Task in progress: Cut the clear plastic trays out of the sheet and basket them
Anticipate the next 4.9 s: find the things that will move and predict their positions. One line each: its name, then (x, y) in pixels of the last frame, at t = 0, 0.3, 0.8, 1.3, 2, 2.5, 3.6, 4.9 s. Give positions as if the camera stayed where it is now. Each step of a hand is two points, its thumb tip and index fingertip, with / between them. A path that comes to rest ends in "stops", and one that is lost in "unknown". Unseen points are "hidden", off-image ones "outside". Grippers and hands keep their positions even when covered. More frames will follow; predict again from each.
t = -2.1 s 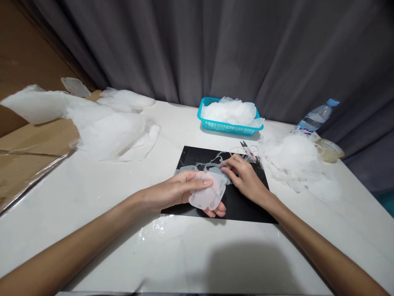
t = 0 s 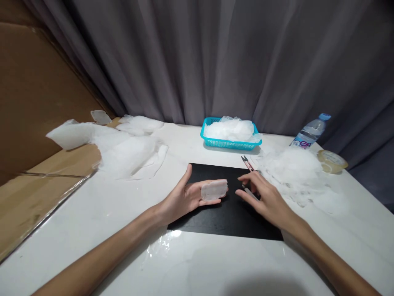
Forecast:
clear plastic tray: (214, 190) (220, 199) (221, 204) (202, 162) (154, 141) (111, 128) hidden hidden
clear molded plastic tray sheet: (140, 125) (140, 125) (140, 125) (140, 125) (140, 125) (140, 125) (121, 109) (188, 188)
left hand: (193, 164)/(228, 184) (221, 200)/(235, 193) (224, 209)/(239, 202) (203, 156)/(202, 154) (160, 144)/(156, 136) (115, 135)/(122, 140) (112, 93)/(105, 88) (126, 162)/(114, 159)
right hand: (241, 192)/(240, 184) (230, 202)/(222, 187) (235, 206)/(225, 199) (244, 196)/(244, 182) (253, 194)/(245, 177) (248, 190)/(240, 180) (247, 188)/(239, 178) (226, 201)/(227, 176)

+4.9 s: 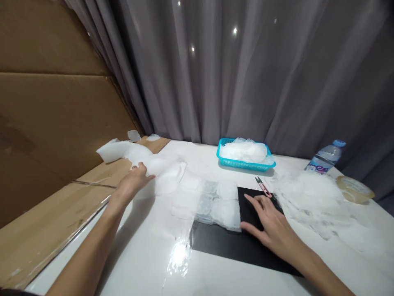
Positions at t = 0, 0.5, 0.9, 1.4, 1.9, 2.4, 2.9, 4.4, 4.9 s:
white craft knife: (273, 220) (273, 220) (273, 220) (273, 220) (273, 220) (273, 220) (273, 220) (278, 212) (274, 214)
clear molded plastic tray sheet: (208, 203) (205, 186) (167, 158) (180, 161) stops
clear molded plastic tray sheet: (157, 171) (128, 162) (99, 153) (197, 213) (229, 227) (243, 204) (238, 232) stops
right hand: (244, 220)/(245, 195) (218, 177)/(215, 178) (168, 148)/(175, 139) (211, 196)/(210, 192) (250, 216)/(250, 222) (256, 252)/(236, 237) (262, 213)/(266, 205) (253, 208)/(253, 208) (251, 210)/(251, 212)

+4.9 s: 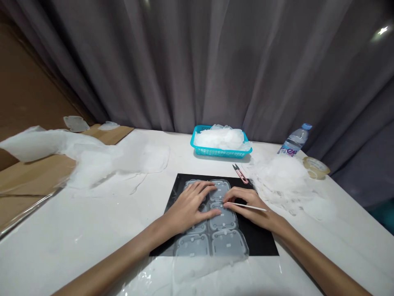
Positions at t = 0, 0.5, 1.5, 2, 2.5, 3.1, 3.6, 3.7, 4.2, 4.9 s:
white craft knife: (247, 206) (249, 211) (247, 165) (253, 165) (239, 205) stops
clear molded plastic tray sheet: (210, 230) (210, 230) (210, 230) (210, 230) (210, 230) (210, 231) (210, 230) (211, 230) (211, 231) (221, 227)
clear plastic tray: (219, 190) (219, 190) (218, 170) (203, 185) (198, 185) (198, 187) (197, 186) (199, 185) (198, 189) (194, 198)
left hand: (220, 212)/(218, 190) (219, 211)/(217, 191) (216, 212)/(207, 175) (211, 185)/(207, 190) (209, 185)/(202, 184) (206, 180)/(199, 183) (205, 179)/(197, 182) (208, 183)/(198, 183) (208, 192)/(196, 189) (204, 205)/(196, 197)
right hand: (226, 205)/(226, 206) (228, 207)/(225, 208) (227, 162)/(225, 167) (227, 170)/(221, 171) (229, 182)/(221, 178) (215, 181)/(218, 184) (206, 190)/(207, 194) (208, 189)/(210, 194) (211, 194)/(211, 199) (228, 170)/(234, 173)

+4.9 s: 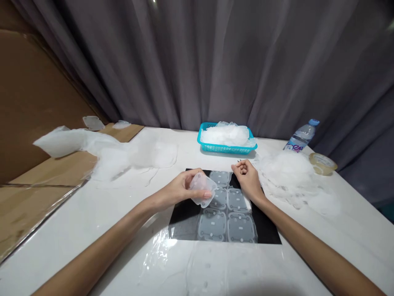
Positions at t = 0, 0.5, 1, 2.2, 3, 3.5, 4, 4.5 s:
white craft knife: (243, 196) (243, 196) (243, 196) (243, 196) (262, 201) (247, 185) (240, 191) (237, 195)
clear plastic tray: (203, 189) (208, 191) (207, 184) (209, 133) hidden hidden hidden hidden
left hand: (211, 194)/(204, 188) (215, 192)/(209, 189) (212, 187)/(211, 186) (214, 132)/(210, 128) (220, 213)/(219, 194) (219, 198)/(215, 189) (218, 198)/(216, 183) (219, 198)/(216, 183)
right hand: (233, 164)/(239, 167) (232, 166)/(237, 169) (216, 194)/(214, 195) (245, 186)/(244, 181) (255, 187)/(251, 180) (248, 178)/(248, 173) (221, 190)/(220, 191) (220, 194)/(221, 195)

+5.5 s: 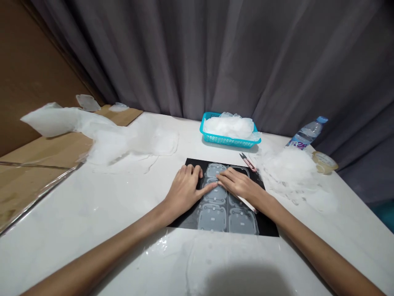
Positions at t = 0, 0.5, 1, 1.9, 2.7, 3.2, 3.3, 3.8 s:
white craft knife: (241, 198) (281, 133) (251, 162) (226, 208) hidden hidden hidden hidden
clear molded plastic tray sheet: (227, 210) (224, 207) (219, 206) (218, 210) (236, 208) (236, 209) (236, 209) (233, 217)
clear plastic tray: (215, 171) (257, 131) (213, 173) (201, 166) (190, 175) (193, 178) (194, 179) (201, 186)
left hand: (216, 183)/(202, 180) (216, 183)/(205, 194) (217, 180)/(212, 160) (208, 166)/(204, 167) (197, 182)/(192, 181) (199, 185)/(195, 182) (201, 184)/(198, 183) (206, 175)/(206, 180)
right hand: (220, 183)/(214, 179) (256, 129)/(250, 133) (223, 165)/(216, 166) (204, 176)/(210, 184) (224, 164)/(224, 164) (215, 170)/(218, 167) (215, 169)/(216, 170) (209, 185)/(213, 187)

